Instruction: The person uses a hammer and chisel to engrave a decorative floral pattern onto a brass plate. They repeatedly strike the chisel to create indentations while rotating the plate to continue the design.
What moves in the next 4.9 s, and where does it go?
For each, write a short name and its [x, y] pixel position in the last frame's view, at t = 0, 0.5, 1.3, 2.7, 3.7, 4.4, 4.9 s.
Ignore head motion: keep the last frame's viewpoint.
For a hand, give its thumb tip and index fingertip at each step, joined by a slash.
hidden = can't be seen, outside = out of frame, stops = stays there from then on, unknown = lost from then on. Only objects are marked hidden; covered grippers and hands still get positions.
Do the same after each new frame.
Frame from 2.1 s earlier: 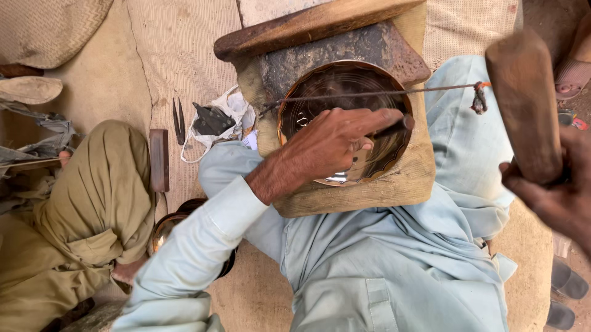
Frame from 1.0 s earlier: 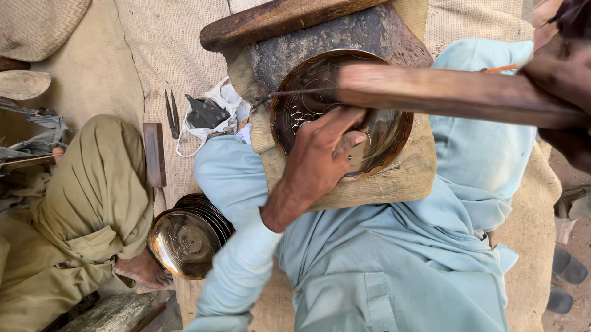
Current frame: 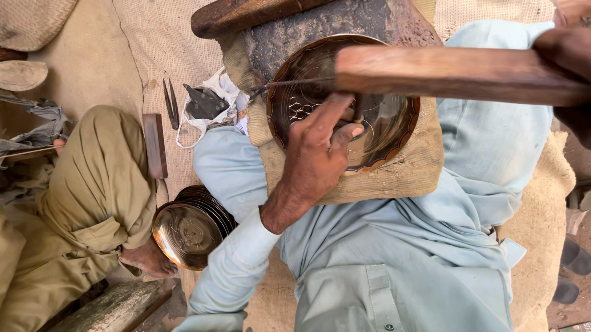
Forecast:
wooden mallet stick: [462, 74] [530, 131] [531, 194] [414, 51] [381, 49] [500, 106] [517, 171]
small engraving chisel: [357, 108] [402, 126] [413, 164] [330, 119] [327, 116] [386, 120] [422, 165]
left hand: [355, 126]/[356, 81] [368, 138]/[410, 109] [374, 145]/[427, 152] [341, 134]/[322, 108] [350, 128]/[330, 112] [376, 135]/[403, 92] [385, 148]/[437, 156]
right hand: [495, 94]/[503, 69] [502, 173]/[519, 157] [502, 184]/[537, 172] [470, 49]/[496, 35] [482, 65]/[505, 48] [518, 131]/[542, 121] [516, 137]/[540, 144]

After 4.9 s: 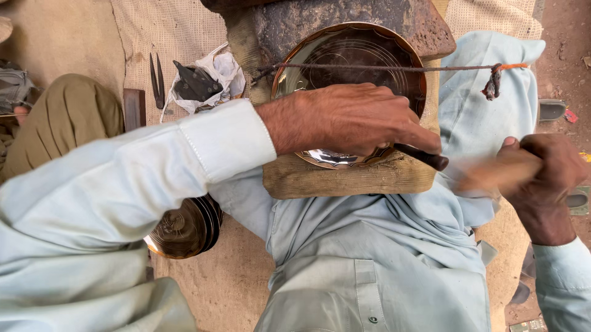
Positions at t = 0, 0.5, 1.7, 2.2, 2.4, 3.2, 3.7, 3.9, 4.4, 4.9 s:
wooden mallet stick: [501, 172] [515, 207] [494, 84] [484, 34] [470, 47] [373, 17] [371, 62] [346, 40] [447, 61] [550, 119]
small engraving chisel: [421, 156] [413, 170] [389, 97] [342, 86] [358, 94] [323, 106] [322, 114] [320, 114] [353, 100] [402, 113]
left hand: [386, 137]/[437, 147] [393, 148]/[426, 168] [370, 115]/[398, 74] [357, 114]/[348, 68] [355, 119]/[357, 70] [340, 121]/[317, 97] [345, 124]/[318, 107] [345, 121]/[321, 108] [357, 117]/[346, 85] [370, 128]/[410, 91]
right hand: [502, 140]/[523, 148] [510, 144]/[531, 152] [500, 100]/[517, 97] [488, 76]/[500, 61] [495, 97]/[505, 80] [471, 68]/[438, 35] [477, 55]/[431, 13] [467, 64]/[435, 24] [492, 107]/[498, 73] [491, 172]/[516, 153]

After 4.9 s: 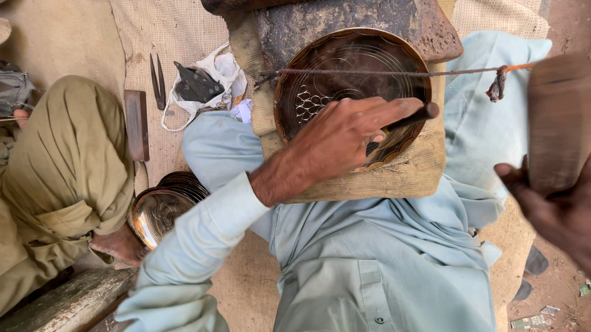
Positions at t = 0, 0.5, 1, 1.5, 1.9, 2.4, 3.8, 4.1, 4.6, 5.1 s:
wooden mallet stick: [557, 124] [537, 156] [547, 189] [502, 115] [512, 99] [556, 45] [547, 132] [481, 152] [547, 60] [406, 57]
small engraving chisel: [411, 118] [417, 134] [421, 152] [406, 94] [410, 98] [388, 86] [411, 103] [412, 124] [377, 90] [321, 109]
left hand: [377, 133]/[420, 96] [383, 142]/[434, 118] [386, 145]/[436, 137] [380, 116]/[417, 71] [370, 112]/[421, 75] [362, 107]/[390, 61] [370, 115]/[418, 81] [369, 119]/[423, 108] [354, 114]/[376, 73] [344, 119]/[320, 101]
right hand: [496, 176]/[522, 158] [487, 193]/[511, 190] [478, 200]/[524, 185] [494, 167]/[520, 151] [521, 138]/[525, 138] [496, 70]/[509, 60] [488, 166]/[512, 177] [469, 192]/[501, 183] [489, 112]/[510, 99] [469, 64]/[489, 38]

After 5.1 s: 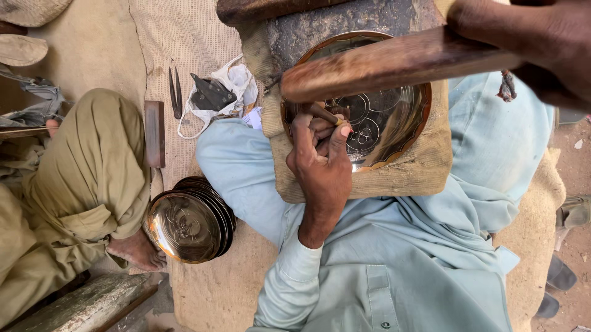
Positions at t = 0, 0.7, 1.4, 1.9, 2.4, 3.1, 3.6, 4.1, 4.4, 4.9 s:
wooden mallet stick: [406, 63] [479, 81] [459, 71] [405, 56] [442, 67] [537, 98] [524, 38] [370, 62] [358, 72] [415, 46]
small engraving chisel: [325, 114] [363, 102] [315, 107] [328, 106] [343, 97] [399, 109] [344, 96] [311, 114] [309, 120] [338, 100]
left hand: [347, 123]/[324, 106] [364, 119]/[377, 78] [341, 119]/[313, 95] [344, 116]/[323, 88] [353, 111]/[339, 73] [361, 128]/[397, 90] [350, 117]/[343, 77] [335, 122]/[304, 103] [335, 123]/[310, 116] [347, 120]/[328, 86]
right hand: [469, 67]/[487, 42] [509, 127]/[526, 108] [487, 114]/[501, 76] [456, 66]/[461, 29] [480, 93]/[500, 70] [495, 168]/[515, 162] [471, 99]/[483, 48] [430, 75]/[415, 19] [431, 76]/[413, 19] [470, 93]/[477, 30]

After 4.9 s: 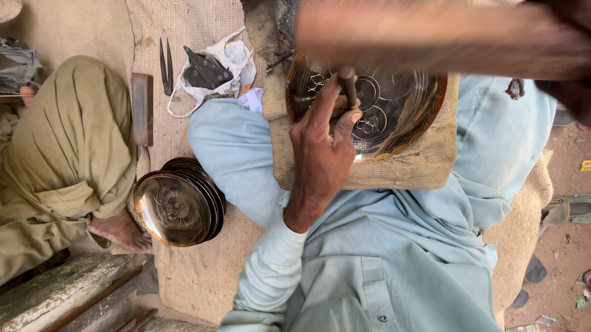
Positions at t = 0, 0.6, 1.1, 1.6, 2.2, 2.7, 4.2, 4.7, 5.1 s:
wooden mallet stick: [434, 39] [522, 124] [477, 197] [497, 123] [364, 57] [425, 32] [521, 151] [481, 77] [361, 32]
small engraving chisel: [350, 89] [406, 109] [408, 151] [325, 108] [319, 117] [347, 99] [418, 128] [329, 113] [332, 116]
left hand: [358, 112]/[341, 74] [372, 127]/[413, 89] [369, 145]/[424, 142] [353, 119]/[334, 96] [351, 122]/[325, 120] [360, 121]/[346, 86] [378, 134]/[434, 114] [358, 127]/[332, 105] [365, 127]/[339, 116]
right hand: [486, 92]/[502, 26] [474, 195]/[521, 149] [451, 232]/[490, 200] [501, 163]/[540, 121] [473, 52]/[411, 1] [533, 82]/[510, 29] [485, 191]/[516, 167] [525, 123]/[536, 64] [509, 57]/outside

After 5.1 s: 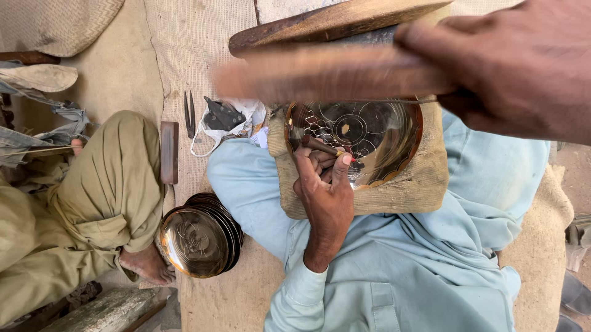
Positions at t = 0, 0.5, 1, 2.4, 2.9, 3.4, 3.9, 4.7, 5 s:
wooden mallet stick: [337, 76] [432, 91] [500, 152] [464, 99] [369, 91] [456, 90] [488, 166] [492, 95] [446, 89]
small engraving chisel: [321, 146] [356, 130] [397, 147] [348, 136] [327, 147] [368, 130] [404, 153] [389, 130] [357, 133]
left hand: [351, 153]/[327, 145] [359, 151]/[351, 117] [365, 163]/[402, 133] [355, 156]/[350, 125] [353, 155]/[332, 145] [366, 154]/[365, 114] [386, 166]/[423, 134] [370, 150]/[390, 111] [361, 153]/[351, 124]
right hand: [466, 85]/[414, 40] [509, 110]/[487, 65] [495, 197]/[522, 172] [526, 126]/[508, 83] [470, 95]/[420, 34] [529, 112]/[510, 71] [505, 191]/[522, 176] [517, 146]/[509, 125] [511, 110]/[485, 76]

